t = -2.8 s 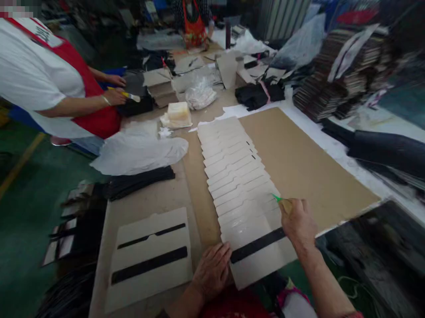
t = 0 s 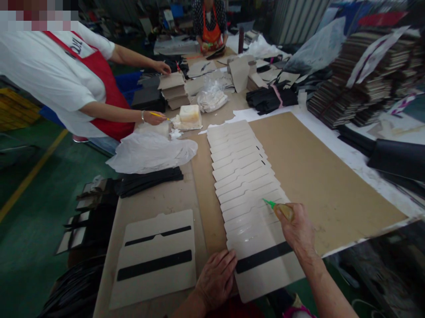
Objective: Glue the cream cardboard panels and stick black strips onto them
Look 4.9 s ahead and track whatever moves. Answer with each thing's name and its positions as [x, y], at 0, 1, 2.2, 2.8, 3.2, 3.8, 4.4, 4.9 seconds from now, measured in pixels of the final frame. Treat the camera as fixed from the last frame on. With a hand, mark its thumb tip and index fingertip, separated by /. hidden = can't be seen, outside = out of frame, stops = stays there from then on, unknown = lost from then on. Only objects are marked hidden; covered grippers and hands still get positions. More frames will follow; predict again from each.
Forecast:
glue bottle with green nozzle: [284, 211] [261, 222] [249, 230] [260, 225] [247, 214] [246, 216] [249, 215] [255, 211]
left hand: [230, 274]/[238, 261] [231, 275]/[238, 261] [234, 280]/[239, 263] [223, 255]/[228, 249] [224, 220]/[228, 212] stops
right hand: [278, 209]/[283, 207] [257, 220]/[261, 217] [245, 229]/[249, 224] [253, 223]/[262, 220] [242, 214]/[248, 209] [241, 216]/[244, 211] [248, 213]/[249, 210] [252, 210]/[253, 206]

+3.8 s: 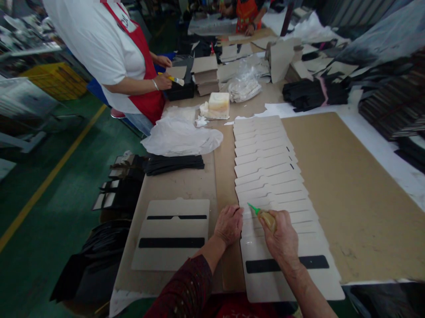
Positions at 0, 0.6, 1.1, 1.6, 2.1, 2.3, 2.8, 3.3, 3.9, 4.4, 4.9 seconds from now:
glue bottle with green nozzle: [267, 220] [270, 219] [278, 216] [283, 213] [287, 211] [292, 211] [299, 211] [303, 211] [315, 209] [314, 212] [321, 195]
right hand: [262, 218]/[265, 214] [269, 217]/[270, 214] [274, 215]/[276, 211] [279, 213]/[283, 210] [283, 209]/[287, 208] [287, 209]/[292, 208] [294, 209]/[299, 208] [299, 208]/[304, 206] [312, 207]/[315, 206] [309, 210]/[315, 210] [315, 192]/[323, 193]

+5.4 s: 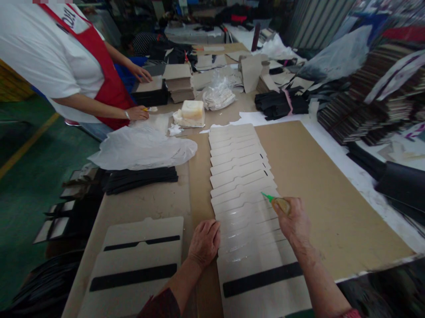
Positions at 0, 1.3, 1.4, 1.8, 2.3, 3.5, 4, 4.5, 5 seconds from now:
glue bottle with green nozzle: [281, 204] [256, 215] [250, 218] [244, 221] [230, 227] [274, 200] [282, 190] [278, 190] [270, 193]
right hand: [277, 202]/[282, 201] [250, 215]/[255, 211] [246, 217]/[250, 213] [240, 221]/[244, 216] [228, 226]/[228, 222] [269, 199]/[278, 197] [277, 189]/[285, 188] [273, 187]/[280, 188] [265, 191]/[270, 190]

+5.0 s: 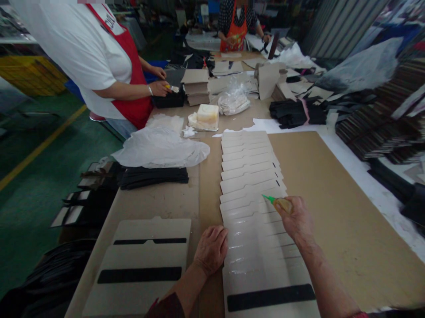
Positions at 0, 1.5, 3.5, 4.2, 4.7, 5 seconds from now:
glue bottle with green nozzle: [283, 205] [255, 214] [316, 181] [249, 209] [242, 208] [241, 209]
right hand: [278, 202]/[284, 201] [248, 213]/[253, 210] [313, 172]/[327, 173] [243, 207]/[250, 204] [239, 207]/[243, 203] [238, 208]/[241, 205]

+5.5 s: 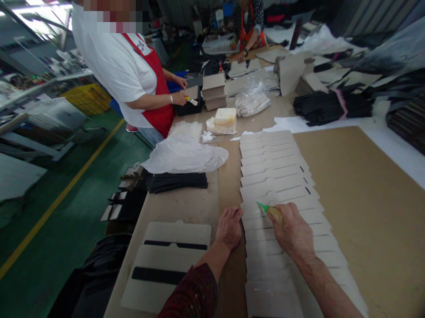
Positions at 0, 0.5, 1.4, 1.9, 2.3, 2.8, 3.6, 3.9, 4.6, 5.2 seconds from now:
glue bottle with green nozzle: [275, 215] [269, 216] [295, 204] [317, 200] [325, 196] [309, 207] [323, 184] [317, 184] [304, 187] [295, 188]
right hand: [273, 214]/[275, 211] [267, 215]/[268, 212] [291, 203]/[296, 201] [311, 197]/[318, 196] [318, 194]/[327, 194] [306, 203]/[311, 203] [317, 181]/[324, 182] [313, 181]/[318, 181] [302, 183]/[307, 183] [290, 186]/[295, 185]

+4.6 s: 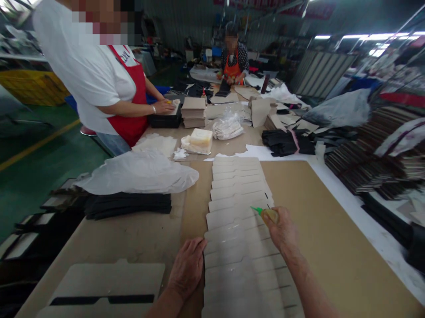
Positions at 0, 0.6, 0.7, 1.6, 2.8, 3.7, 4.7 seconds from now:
glue bottle with green nozzle: [270, 216] [262, 217] [259, 219] [231, 225] [240, 227] [281, 203] [275, 199]
left hand: [202, 252]/[211, 241] [203, 253]/[211, 241] [203, 252]/[211, 242] [209, 236]/[216, 228] stops
right hand: [268, 212]/[273, 212] [257, 215]/[262, 214] [254, 216]/[259, 214] [228, 224]/[232, 223] [237, 224]/[240, 222] [277, 201]/[284, 201] [270, 197]/[276, 199]

